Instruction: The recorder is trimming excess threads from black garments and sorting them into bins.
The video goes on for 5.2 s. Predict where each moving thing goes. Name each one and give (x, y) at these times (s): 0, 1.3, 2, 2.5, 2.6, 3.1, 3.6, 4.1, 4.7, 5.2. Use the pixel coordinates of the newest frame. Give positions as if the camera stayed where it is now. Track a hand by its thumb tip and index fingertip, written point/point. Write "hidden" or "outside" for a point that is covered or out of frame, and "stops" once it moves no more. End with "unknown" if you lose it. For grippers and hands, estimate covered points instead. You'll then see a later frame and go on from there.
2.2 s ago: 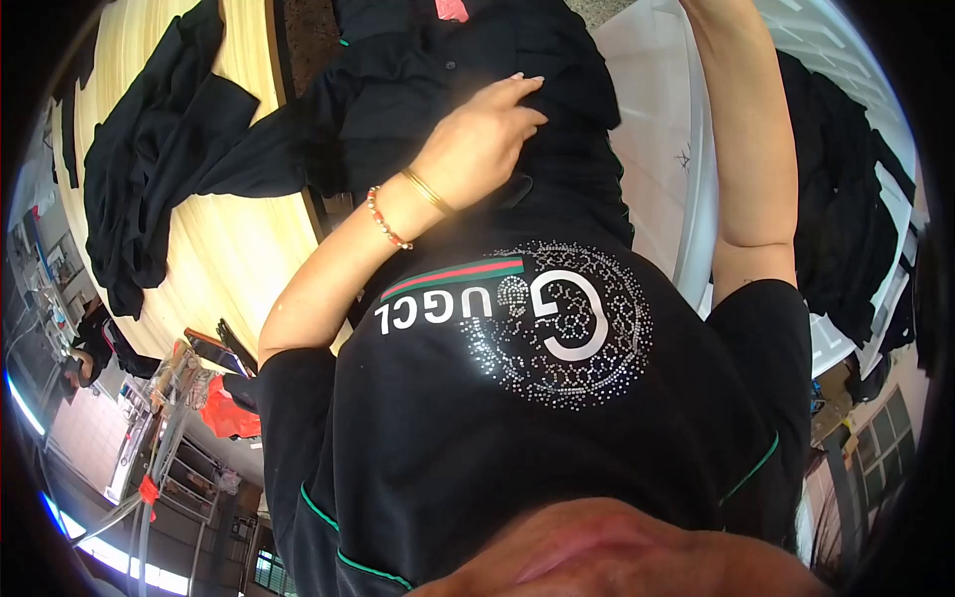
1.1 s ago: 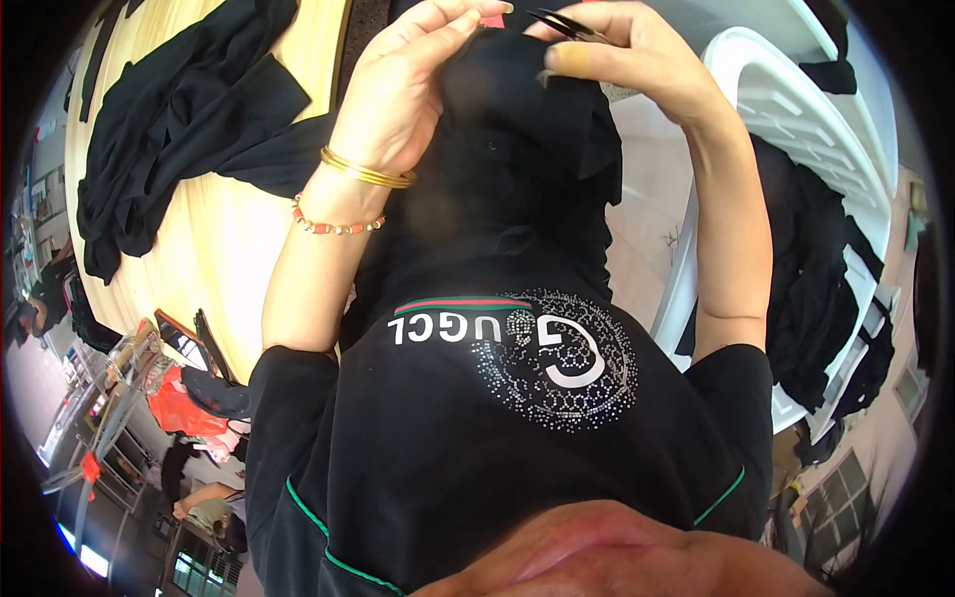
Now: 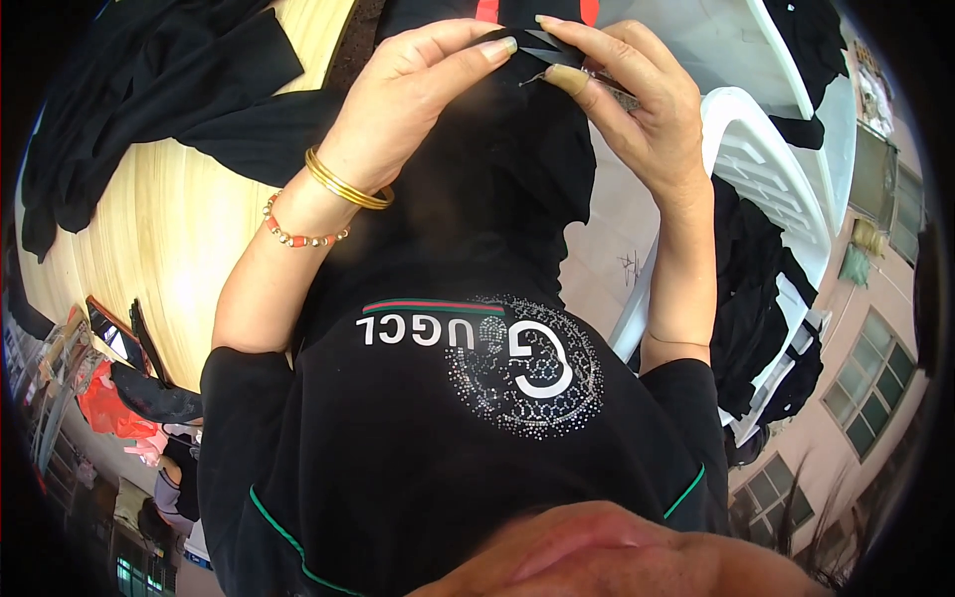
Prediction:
small thread snips: (561, 54) (647, 45) (563, 77) (553, 80) (552, 80) (660, 48) (610, 63) (572, 80) (718, 43) hidden
black garment: (500, 157) (501, 143) (488, 177) (485, 183) (484, 184) (494, 169) (491, 164) (487, 182) (347, 80) (162, 55)
left hand: (501, 53)/(528, 36) (474, 57)/(512, 33) (493, 82)/(509, 69) (503, 84)/(533, 87) (514, 110)/(561, 106) (497, 82)/(506, 65) (505, 77)/(529, 52) (511, 93)/(531, 79) unknown
right hand: (551, 81)/(541, 24) (601, 37)/(611, 17) (562, 97)/(545, 40) (557, 104)/(543, 59) (557, 98)/(544, 60) (621, 42)/(625, 49) (580, 76)/(578, 22) (568, 98)/(554, 48) (700, 50)/(711, 16) (712, 32)/(713, 4)

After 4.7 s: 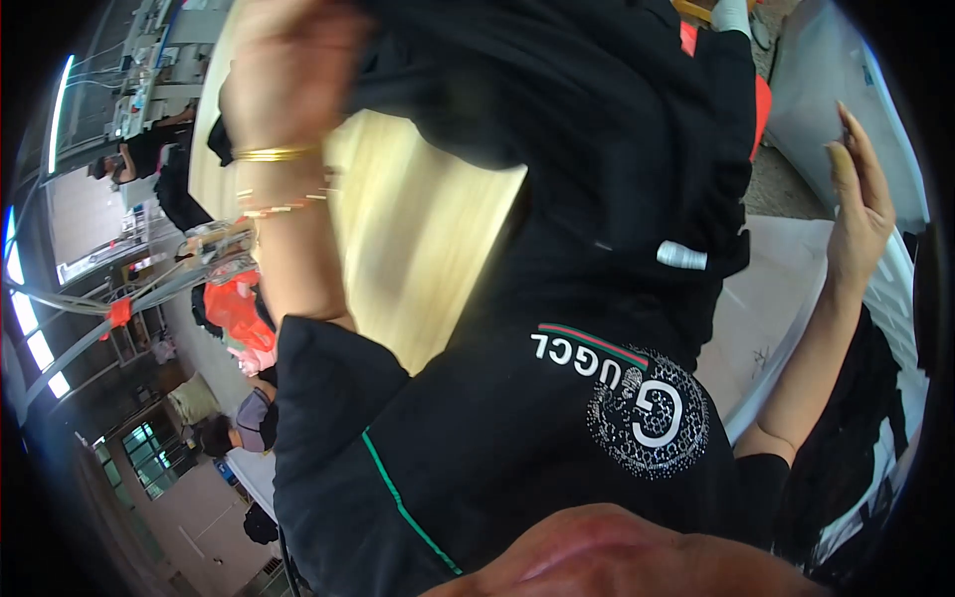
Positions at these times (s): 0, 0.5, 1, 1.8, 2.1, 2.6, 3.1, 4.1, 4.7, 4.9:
small thread snips: (846, 139) hidden hidden (744, 397) (779, 379) (794, 376) (807, 374) (811, 435) (825, 452) (844, 427)
black garment: (582, 127) (412, 51) outside stops
black garment: hidden hidden hidden hidden hidden hidden (793, 386) (785, 418) (803, 408) (844, 381)
left hand: outside (286, 84)/(259, 97) outside (818, 227)/(850, 242) (766, 316)/(785, 319) (759, 325)/(773, 315) (764, 325)/(776, 318) (770, 333)/(778, 325) (769, 362)/(835, 355) (794, 362)/(821, 368)
right hand: (833, 147)/(840, 112) (843, 128)/(844, 99) (919, 281)/(914, 275) (746, 386)/(740, 384) (772, 375)/(795, 386) (790, 379)/(826, 380) (800, 382)/(807, 383) (802, 418)/(802, 421) (818, 421)/(825, 422) (827, 411)/(841, 388)

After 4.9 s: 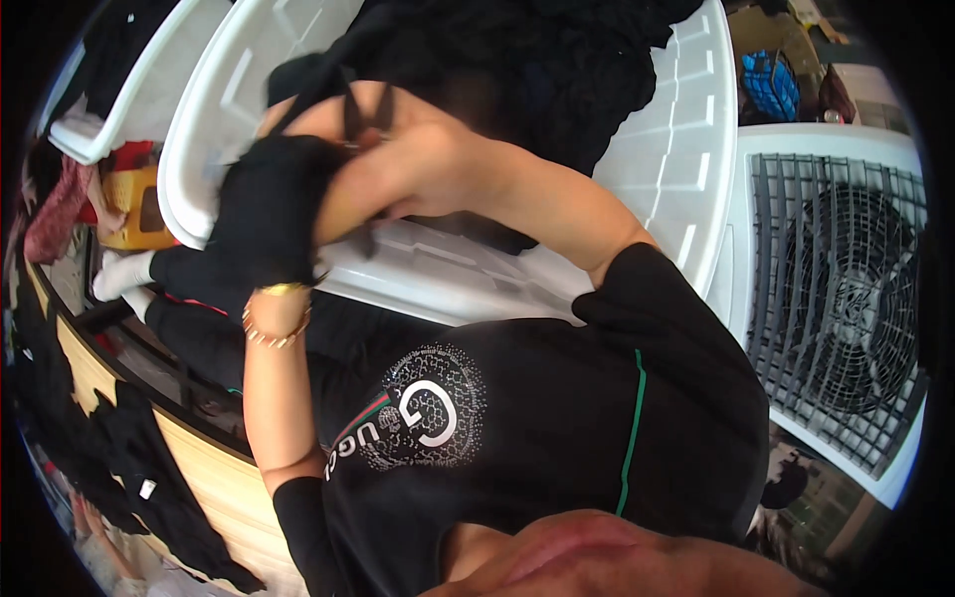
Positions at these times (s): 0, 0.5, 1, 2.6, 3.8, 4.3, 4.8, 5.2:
small thread snips: (366, 122) hidden hidden hidden (521, 87) (183, 258) hidden hidden
black garment: (306, 172) (233, 313) (234, 295) (241, 412) (210, 269) hidden hidden hidden
black garment: hidden hidden hidden (416, 114) (390, 111) (262, 289) (151, 316) (201, 345)
left hand: (357, 203)/(356, 150) (249, 290)/(241, 249) (191, 315)/(178, 292) (239, 522)/(235, 527) (259, 399)/(239, 361) (228, 561)/(203, 525) (330, 441)/(302, 424) (357, 431)/(335, 403)
right hand: (327, 217)/(291, 209) (518, 73)/(508, 78) (557, 77)/(589, 67) (506, 61)/(517, 32) (500, 104)/(503, 97) (200, 384)/(144, 335) outside/(135, 583) (171, 557)/(155, 535)

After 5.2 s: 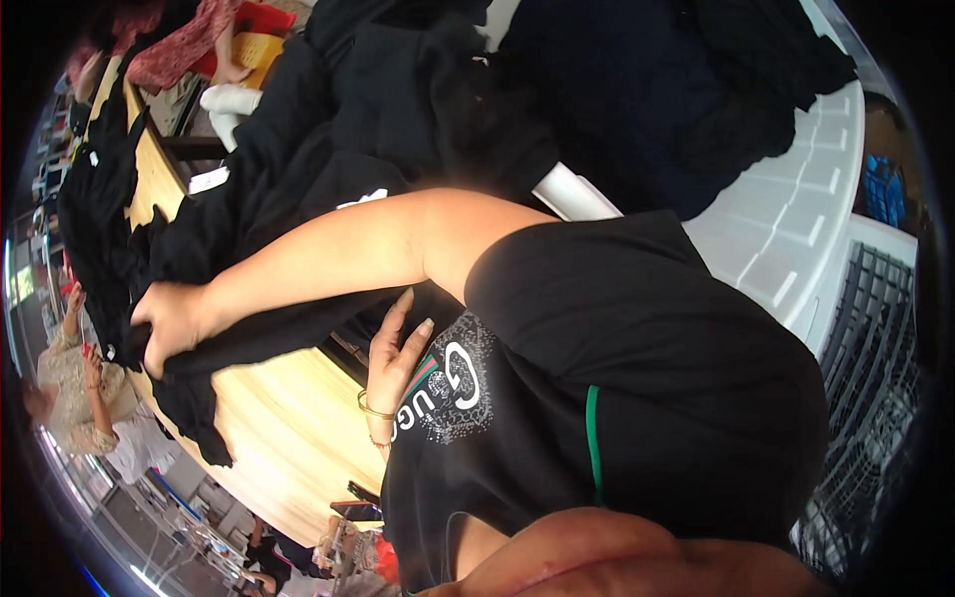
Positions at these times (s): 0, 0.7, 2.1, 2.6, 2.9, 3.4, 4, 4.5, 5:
small thread snips: hidden hidden hidden hidden hidden (715, 127) hidden hidden (651, 86)
black garment: (306, 179) (431, 134) (431, 134) hidden hidden hidden hidden hidden hidden
black garment: hidden hidden (591, 88) (288, 108) (276, 123) (366, 68) (366, 68) hidden hidden
black garment: hidden hidden hidden hidden hidden (718, 116) (599, 103) (358, 171) (374, 174)
left hand: (428, 325)/(416, 291) (303, 176)/(313, 136) (529, 119)/(547, 14) (644, 67)/(634, 16) (284, 243)/(269, 207) (248, 236)/(248, 195) (500, 24)/(533, 37) (215, 281)/(218, 238) (222, 323)/(222, 293)
right hand: (152, 372)/(148, 345) (250, 14)/outside (679, 92)/(655, 47) (663, 37)/(657, 21) (717, 133)/(746, 139) (703, 137)/(711, 134) (618, 175)/(618, 122) (616, 64)/(594, 52) (639, 82)/(628, 92)

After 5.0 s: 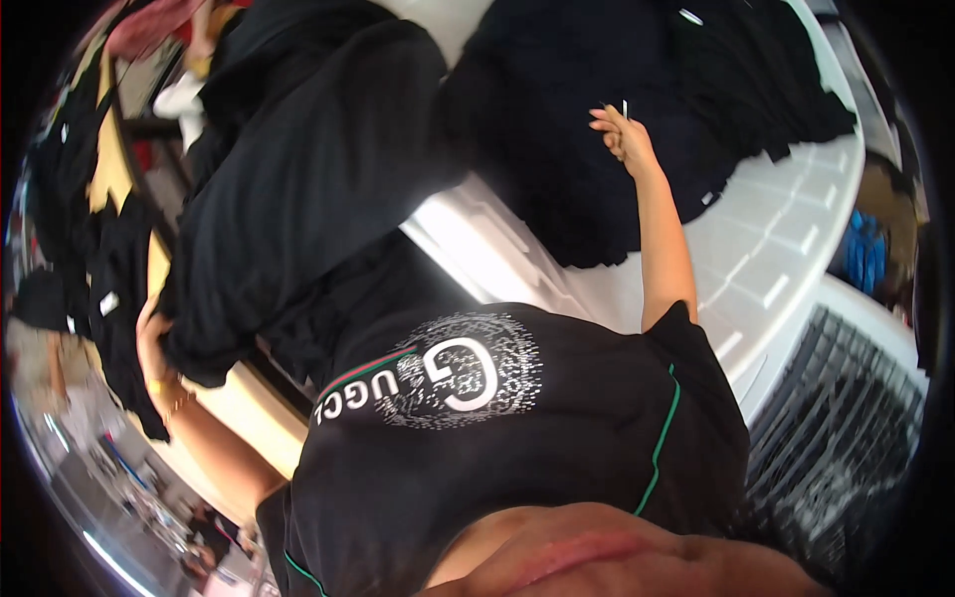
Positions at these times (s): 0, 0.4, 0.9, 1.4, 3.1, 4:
small thread snips: (621, 112) (638, 112) (703, 140) (699, 136) (695, 124) (728, 121)
black garment: (306, 187) (374, 102) (374, 102) (374, 102) hidden hidden
black garment: hidden hidden (724, 130) (707, 122) (280, 162) (391, 136)
left hand: (163, 320)/(165, 290) (228, 179)/(236, 132) (445, 207)/(447, 193) (446, 206)/(446, 197) (111, 299)/(93, 301) (243, 131)/(252, 91)
right hand: (608, 106)/(595, 115) (626, 108)/(617, 114) (693, 137)/(711, 143) (684, 136)/(685, 141) (682, 121)/(679, 127) (718, 126)/(716, 124)

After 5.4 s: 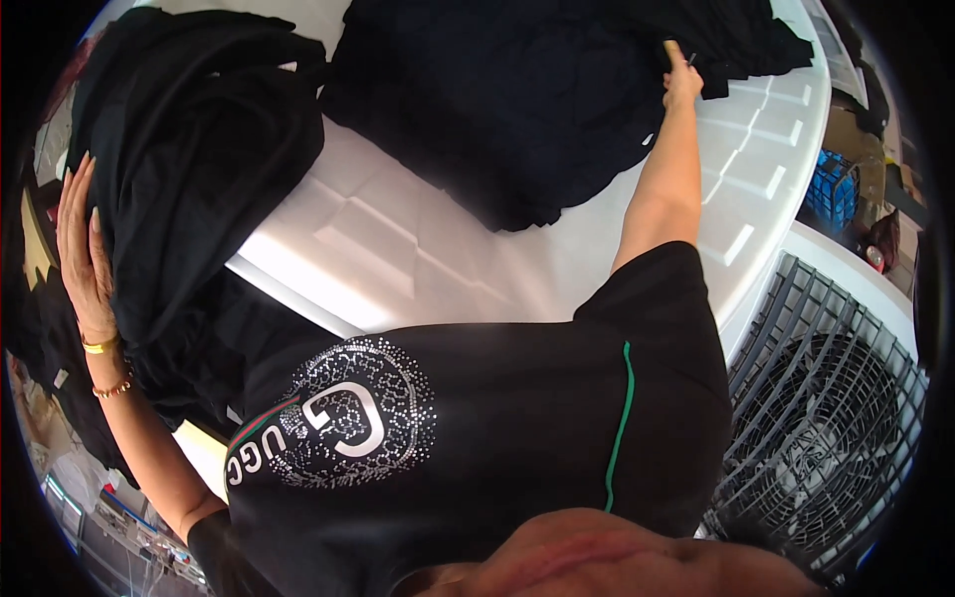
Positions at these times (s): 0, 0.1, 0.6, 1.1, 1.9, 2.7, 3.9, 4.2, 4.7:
small thread snips: (689, 60) (659, 59) outside hidden hidden (612, 25) (605, 42) (574, 64) hidden
black garment: (694, 37) (672, 40) (468, 96) (150, 157) (190, 225) (190, 225) hidden hidden hidden
black garment: hidden hidden hidden hidden (628, 11) (504, 81) (162, 184) stops
black garment: hidden hidden hidden hidden hidden hidden (639, 37) (611, 52) (214, 15)
left hand: (87, 210)/(87, 162) (88, 212)/(87, 164) (218, 124)/outside unknown
right hand: (665, 46)/(671, 63) (633, 54)/(644, 67) (403, 30)/(507, 28) outside (559, 35)/(575, 26) (547, 47)/(538, 16) (592, 49)/(612, 41) (554, 67)/(559, 64) (316, 93)/(283, 24)

